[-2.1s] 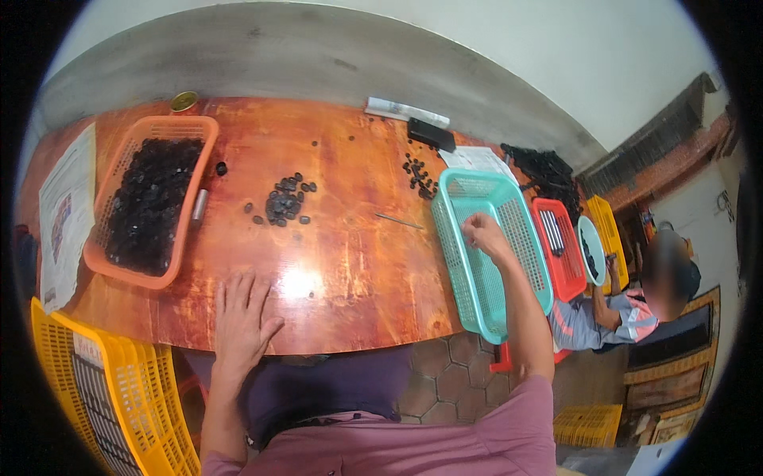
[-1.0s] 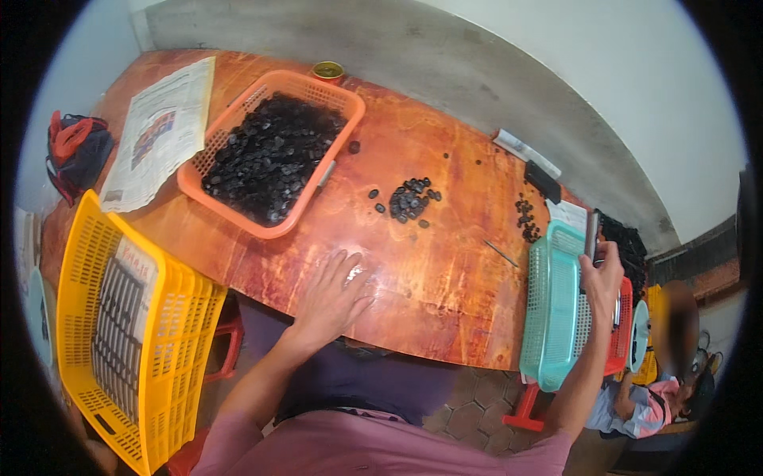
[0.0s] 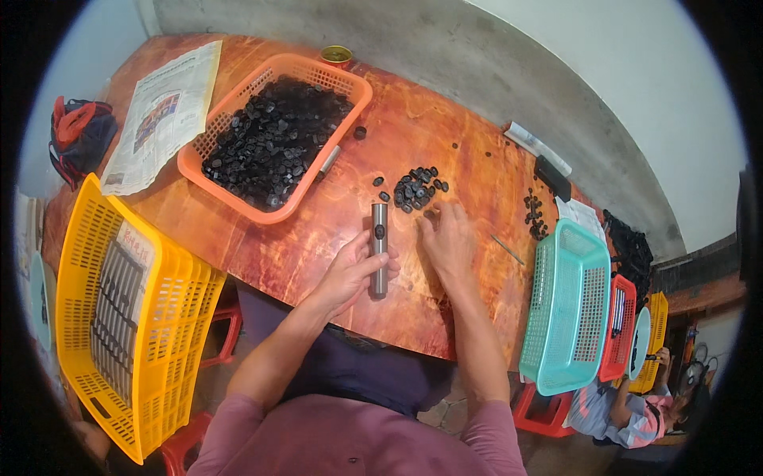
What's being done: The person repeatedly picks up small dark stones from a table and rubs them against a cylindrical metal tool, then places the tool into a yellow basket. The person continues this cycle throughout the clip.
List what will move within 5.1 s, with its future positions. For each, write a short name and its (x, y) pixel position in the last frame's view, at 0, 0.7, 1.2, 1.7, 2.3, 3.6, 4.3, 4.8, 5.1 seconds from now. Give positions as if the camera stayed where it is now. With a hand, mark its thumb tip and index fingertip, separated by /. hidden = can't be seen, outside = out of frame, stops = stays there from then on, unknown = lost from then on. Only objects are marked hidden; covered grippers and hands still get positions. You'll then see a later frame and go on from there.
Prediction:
metal tube with oval hole: (379, 249) (383, 253) (385, 255) (387, 254) (387, 258) (373, 268) (386, 266) (398, 254) (397, 262)
small black oval piece: (428, 213) (436, 235) (435, 234) (437, 238) (396, 244) hidden hidden hidden hidden
left hand: (386, 254)/(388, 236) (389, 254)/(394, 236) (380, 246)/(392, 237) (383, 245)/(394, 237) (387, 249)/(398, 236) (380, 240)/(393, 256) (391, 273)/(397, 252) (398, 266)/(408, 245) (400, 274)/(407, 254)
right hand: (429, 217)/(437, 210) (444, 223)/(446, 216) (433, 241)/(438, 226) (437, 244)/(442, 233) (401, 252)/(402, 238) (421, 249)/(421, 241) (431, 242)/(422, 238) (424, 252)/(419, 245) (425, 264)/(422, 255)

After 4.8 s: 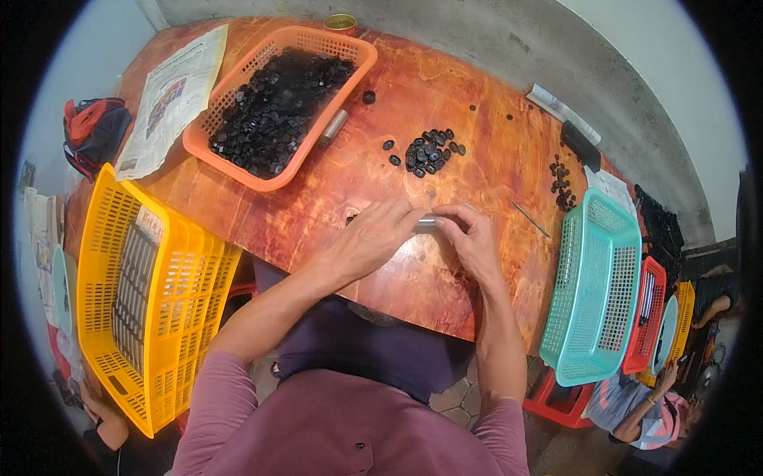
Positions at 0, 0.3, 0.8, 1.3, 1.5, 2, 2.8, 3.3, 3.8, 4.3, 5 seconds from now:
metal tube with oval hole: (411, 223) (414, 234) (424, 239) (419, 253) (419, 262) (418, 228) (406, 202) (378, 206) (414, 219) (122, 216) (172, 264)
left hand: (412, 236)/(421, 213) (414, 244)/(421, 222) (414, 245)/(419, 226) (411, 255)/(411, 235) (411, 260)/(411, 241) (416, 228)/(415, 214) (412, 218)/(418, 186) (368, 210)/(355, 184) (375, 235)/(372, 224) (124, 249)/(114, 234) (170, 276)/(162, 272)
right hand: (440, 221)/(436, 214) (441, 234)/(439, 225) (433, 212)/(436, 213) (427, 197)/(433, 204) (428, 202)/(433, 205) (465, 187)/(453, 198) (401, 226)/(406, 198) (402, 228)/(404, 208) (401, 232)/(405, 214) (451, 196)/(445, 188) (453, 194)/(451, 188)

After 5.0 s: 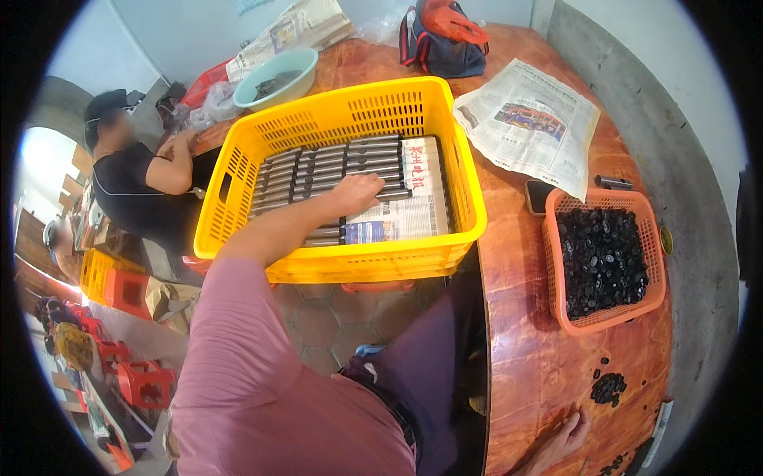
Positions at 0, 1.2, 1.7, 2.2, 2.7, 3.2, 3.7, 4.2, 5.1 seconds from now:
left hand: (374, 203)/(372, 191) (399, 182)/(385, 157) (400, 184)/(387, 158) (399, 124)/(381, 82) (543, 418)/(582, 386) (540, 409)/(563, 385) (532, 403)/(555, 383) (529, 401)/(552, 381) (528, 391)/(555, 375)
right hand: (580, 413)/(582, 407) (573, 411)/(578, 407) (573, 412)/(577, 408) (567, 409)/(572, 402) (566, 408)/(570, 401) (566, 409)/(569, 404) (560, 407)/(565, 402) (562, 424)/(570, 417) outside

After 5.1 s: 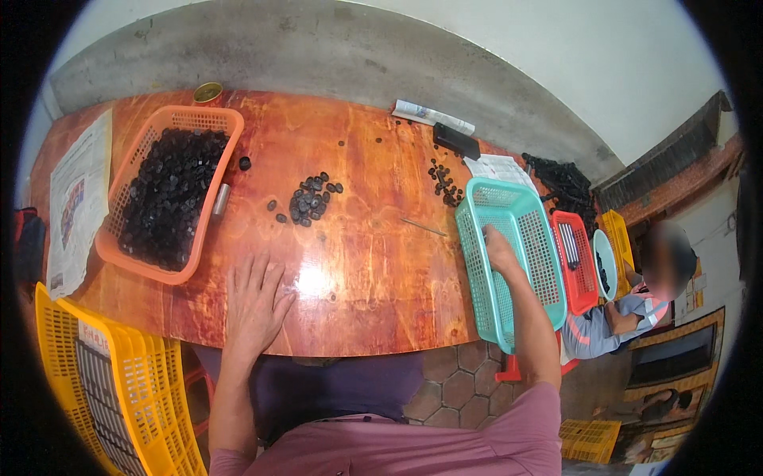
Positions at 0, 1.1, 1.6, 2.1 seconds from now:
metal tube with oval hole: hidden (339, 270) (295, 277) (303, 272)
left hand: (288, 297)/(277, 265) (313, 284)/(313, 265) (295, 266)/(301, 260) (303, 271)/(300, 245)
right hand: (473, 242)/(482, 234) (343, 287)/(339, 265) (356, 233)/(355, 222) (351, 201)/(352, 193)

